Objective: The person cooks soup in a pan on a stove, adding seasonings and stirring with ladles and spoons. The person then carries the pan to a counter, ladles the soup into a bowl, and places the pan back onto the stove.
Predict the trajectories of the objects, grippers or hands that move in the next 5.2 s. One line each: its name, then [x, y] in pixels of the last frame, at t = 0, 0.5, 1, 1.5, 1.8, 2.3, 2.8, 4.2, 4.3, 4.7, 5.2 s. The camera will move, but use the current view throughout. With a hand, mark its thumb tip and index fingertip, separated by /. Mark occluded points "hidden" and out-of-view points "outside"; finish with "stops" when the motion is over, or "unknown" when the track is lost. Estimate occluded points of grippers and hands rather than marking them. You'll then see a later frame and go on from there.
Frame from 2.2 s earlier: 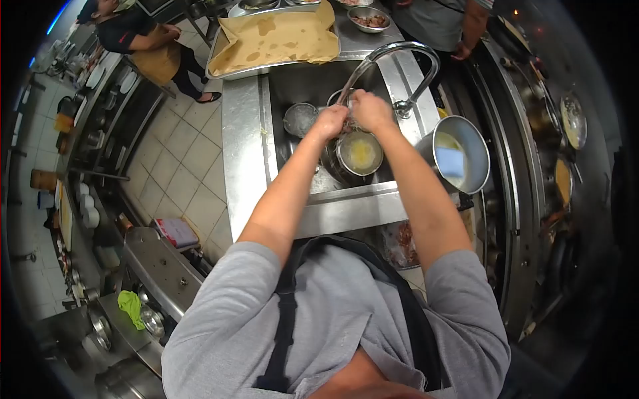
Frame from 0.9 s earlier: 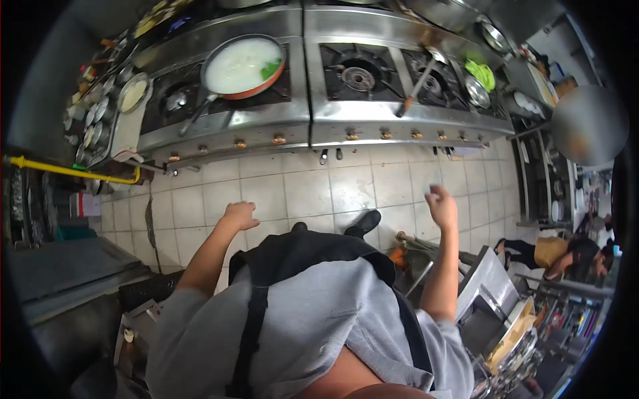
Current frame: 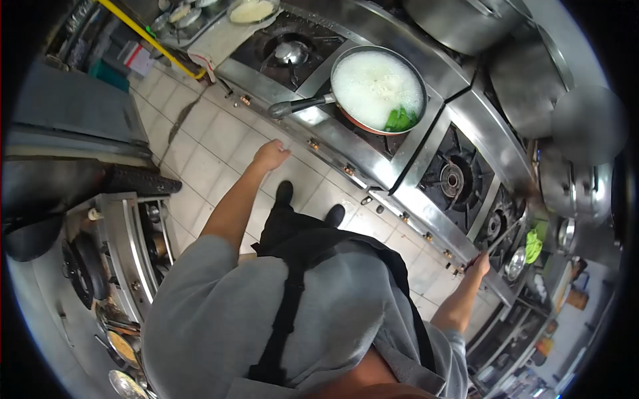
long steel ladle with wooden grip: [502, 238] [499, 257] [476, 219] [447, 173] [434, 131] [377, 146] [395, 141] [362, 130] [366, 126] [373, 133] [435, 165]
brass stove knob: [313, 145] [310, 144] [303, 146] [302, 146] [298, 144] [307, 139] [307, 139] hidden hidden hidden hidden
left hand: [289, 152]/[281, 145] [319, 147]/[313, 148] [315, 147]/[308, 145] [316, 145]/[312, 146] [317, 146]/[310, 145] [236, 193]/[234, 190] [234, 102]/[233, 100] [312, 69]/[317, 63] [333, 74]/[339, 69] [360, 93]/[365, 91] [348, 64]/[352, 60]
right hand: [485, 248]/[478, 254] [488, 261]/[484, 269] [464, 230]/[460, 237] [434, 187]/[435, 186] [429, 147]/[438, 146] [378, 141]/[374, 143] [388, 152]/[394, 154] [356, 161]/[362, 160] [358, 156]/[360, 157] [365, 158]/[364, 162] [423, 177]/[433, 175]

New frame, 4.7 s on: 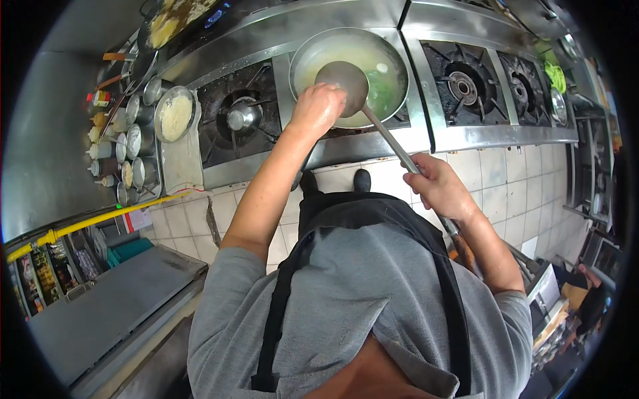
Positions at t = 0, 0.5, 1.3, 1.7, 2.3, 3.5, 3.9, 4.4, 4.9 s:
long steel ladle with wooden grip: [395, 148] [456, 112] [452, 78] [452, 78] [452, 78] hidden hidden hidden hidden
left hand: [341, 106]/[342, 100] [313, 107]/[313, 99] [435, 132]/[428, 127] [542, 191]/[543, 186] [577, 200]/[578, 200] [573, 182]/[570, 178] [598, 200]/[597, 198] [604, 251]/[603, 250] [596, 247]/[595, 245]
right hand: [408, 176]/[408, 177] [456, 134]/[462, 122] [480, 124]/[478, 119] [524, 247]/[523, 243] [573, 249]/[573, 249] [566, 270]/[565, 270] [578, 254]/[575, 257] [574, 267]/[572, 267] [584, 310]/[586, 303]

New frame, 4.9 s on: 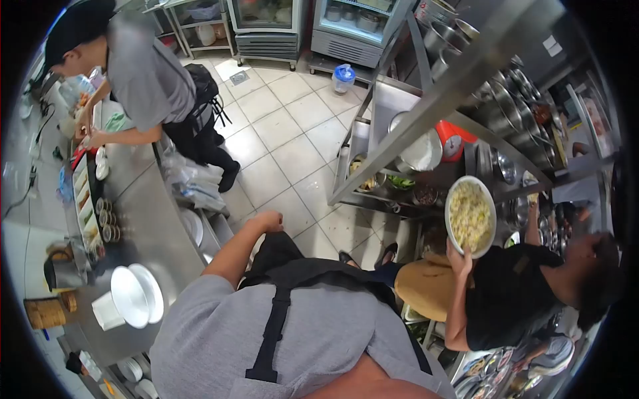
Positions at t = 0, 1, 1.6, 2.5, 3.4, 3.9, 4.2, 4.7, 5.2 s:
left hand: [282, 227]/[279, 224] [340, 54]/[339, 55] [326, 55]/[323, 55] [443, 63]/[444, 65] [512, 103]/[513, 107] [505, 139]/[504, 145] [504, 138]/[502, 141] [504, 136]/[502, 140] [511, 130]/[512, 135]
right hand: [473, 244]/[453, 234] [360, 147]/[364, 153] [326, 128]/[324, 132] [510, 138]/[508, 145] [504, 134]/[502, 138] [497, 131]/[494, 135] [497, 132]/[494, 136] stops

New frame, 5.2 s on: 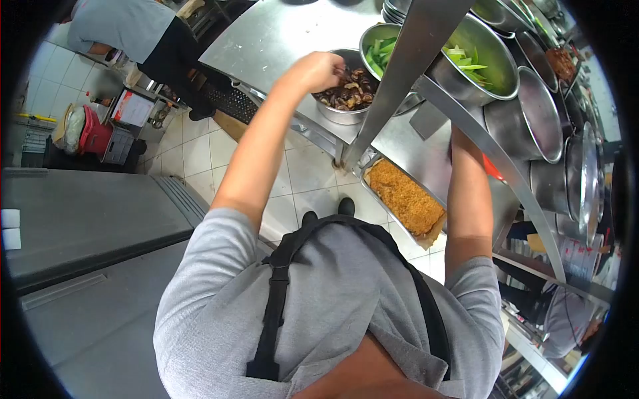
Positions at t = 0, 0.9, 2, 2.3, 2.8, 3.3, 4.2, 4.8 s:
steel bowl of green vegetables: [384, 52] [368, 98] hidden hidden hidden hidden hidden hidden
dark mushroom pieces: [341, 74] [377, 241] [503, 216] [526, 194] [524, 134] [500, 82] [532, 21] outside
left hand: [334, 78]/[340, 69] [373, 247]/[377, 243] [501, 216]/[500, 212] [524, 195]/[521, 193] [523, 135]/[521, 134] [501, 84]/[497, 82] [532, 21]/[532, 20] outside
right hand: [449, 86]/[448, 87] [435, 296]/[436, 298] [469, 321]/[466, 322] [505, 299]/[501, 303] [542, 229]/[540, 233] [548, 157]/[547, 160] [534, 20]/[527, 18] outside

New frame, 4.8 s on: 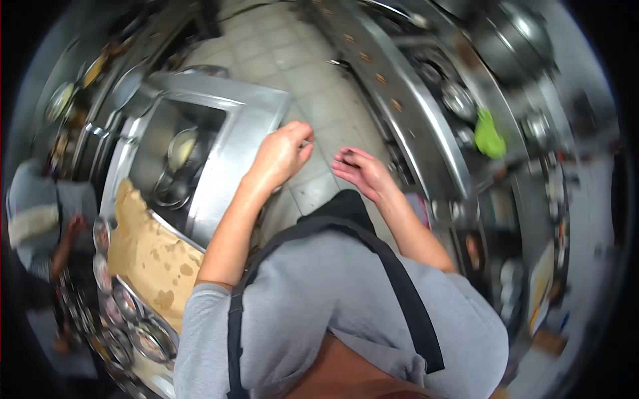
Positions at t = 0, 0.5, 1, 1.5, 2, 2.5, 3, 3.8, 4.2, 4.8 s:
long steel ladle with wooden grip: [392, 9] [392, 9] [392, 9] [392, 9] [392, 9] [392, 9] [392, 9] [383, 8] [385, 8] outside
dark mushroom pieces: [348, 157] [278, 64] [207, 117] [159, 166] hidden hidden hidden hidden hidden hidden
left hand: [310, 147]/[308, 139] [157, 124]/[141, 128] [148, 145]/[155, 142] [150, 170]/[152, 160] [155, 160]/[159, 156] [133, 148]/[143, 143] [141, 181]/[146, 190] [229, 30]/[231, 32] [238, 46]/[236, 51] outside
right hand: [350, 154]/[342, 152] [275, 60]/[272, 63] [167, 130]/[168, 130] [151, 168]/[151, 171] [161, 156]/[164, 159] [264, 43]/[271, 42] [344, 40]/[346, 42] outside/[379, 3] outside/[376, 2] outside

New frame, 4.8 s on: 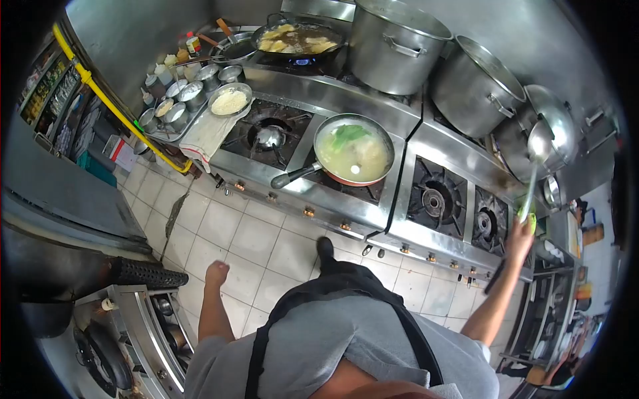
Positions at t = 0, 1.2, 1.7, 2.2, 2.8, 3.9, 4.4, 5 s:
long steel ladle with wooden grip: [525, 209] [468, 33] [522, 75] [436, 174] [451, 169] [352, 217] [292, 266] [293, 267]
squeeze bottle of dark sauce: [148, 98] [148, 98] [148, 98] [148, 98] hidden [147, 98] [138, 85] [211, 103]
left hand: [227, 266]/[224, 266] [227, 228]/[225, 231] [212, 208]/[210, 210] [212, 206]/[210, 206] [196, 223]/[195, 224] [155, 99]/[147, 100] [147, 84]/[141, 82] [218, 107]/[216, 96]
right hand: [517, 216]/[525, 211] [468, 34]/[471, 30] [505, 65]/[517, 71] [433, 175]/[440, 175] [452, 183]/[461, 171] [326, 204]/[324, 209] [281, 261]/[282, 267] [284, 271]/[287, 274]

